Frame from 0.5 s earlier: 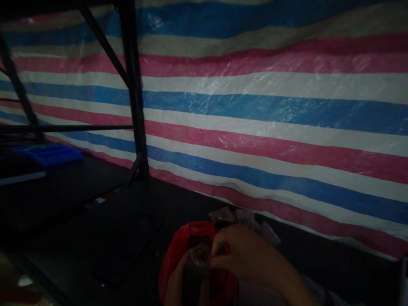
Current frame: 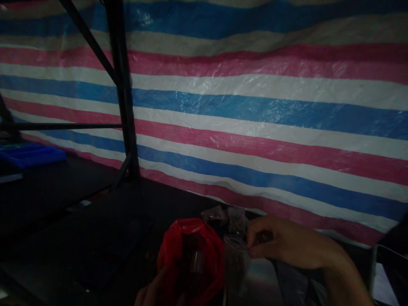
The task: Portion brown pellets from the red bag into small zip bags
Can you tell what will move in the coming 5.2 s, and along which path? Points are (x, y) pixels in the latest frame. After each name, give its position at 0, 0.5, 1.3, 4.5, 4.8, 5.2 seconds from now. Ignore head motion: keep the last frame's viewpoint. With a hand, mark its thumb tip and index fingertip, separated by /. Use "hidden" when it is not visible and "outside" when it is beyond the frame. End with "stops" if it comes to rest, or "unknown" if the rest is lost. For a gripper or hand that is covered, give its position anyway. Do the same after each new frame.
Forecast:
small clear zip bag: (235, 265) (249, 277) (249, 277) (212, 240) (225, 238) (239, 254)
right hand: (246, 254)/(248, 257) (263, 261)/(256, 253) (254, 249)/(256, 252) (224, 230)/(220, 219) (232, 233)/(238, 214) (239, 269)/(240, 252)

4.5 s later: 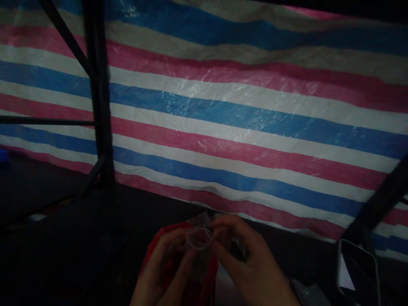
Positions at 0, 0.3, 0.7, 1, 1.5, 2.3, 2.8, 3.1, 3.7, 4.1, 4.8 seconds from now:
small clear zip bag: (198, 253) (212, 249) (227, 265) (243, 301) outside outside outside (229, 281) (185, 250) (208, 247) (197, 258)
right hand: (212, 242)/(207, 230) (220, 244)/(226, 222) (227, 283)/(228, 262) (248, 284)/(240, 272) (261, 279)/(254, 265) (262, 284)/(256, 267) (247, 288)/(248, 263) (233, 278)/(238, 248) (195, 227)/(195, 231) (219, 234)/(215, 240) (205, 239)/(200, 241)

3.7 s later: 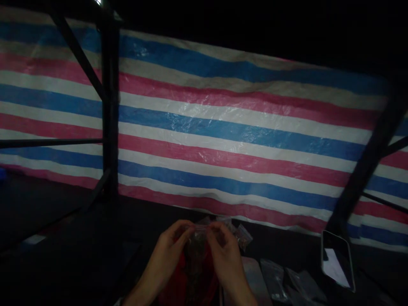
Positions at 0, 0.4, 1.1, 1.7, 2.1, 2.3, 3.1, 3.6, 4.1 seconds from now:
small clear zip bag: (198, 244) (217, 241) (207, 252) (211, 251) (212, 252) (207, 253) (211, 254) (241, 239) (242, 238)
left hand: (195, 226)/(198, 229) (216, 228)/(218, 235) (206, 237)/(209, 236) (211, 235)/(212, 237) (209, 240)/(211, 242) (207, 238)/(209, 241) (208, 239)/(211, 243) (192, 231)/(198, 229) (196, 238)/(201, 238)
right hand: (205, 225)/(204, 229) (225, 228)/(221, 236) (213, 235)/(208, 238) (214, 234)/(210, 236) (214, 236)/(211, 239) (209, 238)/(207, 238) (213, 235)/(211, 240) (249, 227)/(248, 227) (271, 251)/(270, 250)

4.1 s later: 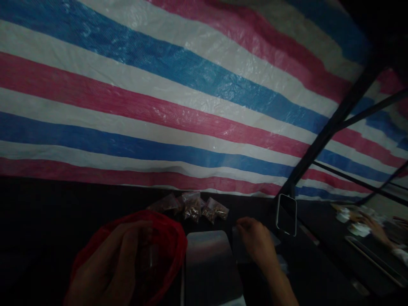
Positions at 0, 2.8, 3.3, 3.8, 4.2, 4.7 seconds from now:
small clear zip bag: (242, 245) (38, 273) (55, 269) (73, 265) (87, 263) (130, 258)
small clear scoop cup: (149, 257) hidden hidden hidden (151, 236) (148, 242)
red plastic bag of pellets: (133, 262) (126, 261) (129, 265) (130, 251) (117, 260) (117, 260)
left hand: (142, 232)/(152, 229) (93, 262)/(78, 250) unknown
right hand: (238, 222)/(237, 221) (162, 270)/(149, 251) (160, 255)/(141, 250) (153, 261)/(137, 243) (151, 242)/(147, 225) (155, 252)/(142, 231)

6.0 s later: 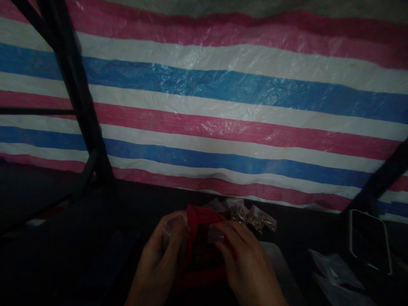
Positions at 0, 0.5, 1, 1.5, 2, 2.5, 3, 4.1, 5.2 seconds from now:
small clear zip bag: (174, 232) (171, 264) (163, 257) (186, 255) (194, 253) (179, 257) (164, 262) (190, 255) hidden
small clear scoop cup: (215, 234) (209, 243) (203, 252) (197, 243) (198, 242) (205, 235) hidden (194, 245) hidden
left hand: (185, 217)/(187, 217) (184, 260)/(175, 255) (180, 255)/(169, 243) (190, 247)/(194, 244) (201, 243)/(199, 237) unknown
right hand: (223, 240)/(209, 227) (218, 254)/(194, 239) (207, 263)/(190, 247) (206, 252)/(193, 234) (221, 249)/(193, 234) (218, 242)/(199, 232) (209, 254)/(191, 247) (216, 255)/(185, 236) (222, 262)/(208, 248)

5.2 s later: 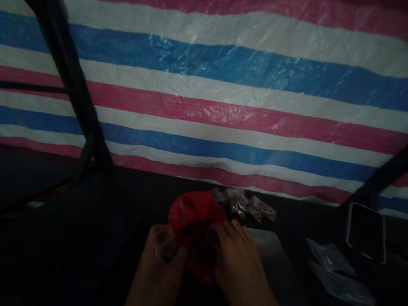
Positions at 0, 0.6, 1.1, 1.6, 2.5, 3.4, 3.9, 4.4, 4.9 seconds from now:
small clear zip bag: hidden (160, 235) (179, 241) (184, 241) (196, 263) (263, 263) (270, 259) stops
small clear scoop cup: hidden hidden (198, 227) (188, 234) hidden hidden hidden hidden hidden
right hand: (220, 248)/(207, 234) (213, 239)/(198, 228) (206, 237)/(193, 219) (212, 240)/(179, 223) (215, 246)/(203, 249) (275, 236)/(272, 246) (313, 226)/(298, 225) (319, 228)/(304, 226) (285, 236)/(277, 236)

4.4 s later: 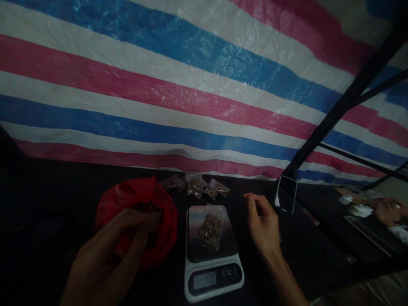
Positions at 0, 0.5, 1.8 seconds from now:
small clear zip bag: (210, 229) (210, 228) (159, 226)
left hand: (148, 227)/(150, 225) (146, 224)/(149, 225) (159, 217)/(166, 213)
right hand: (250, 196)/(242, 197) (226, 207)/(222, 209) (171, 207)/(176, 198)

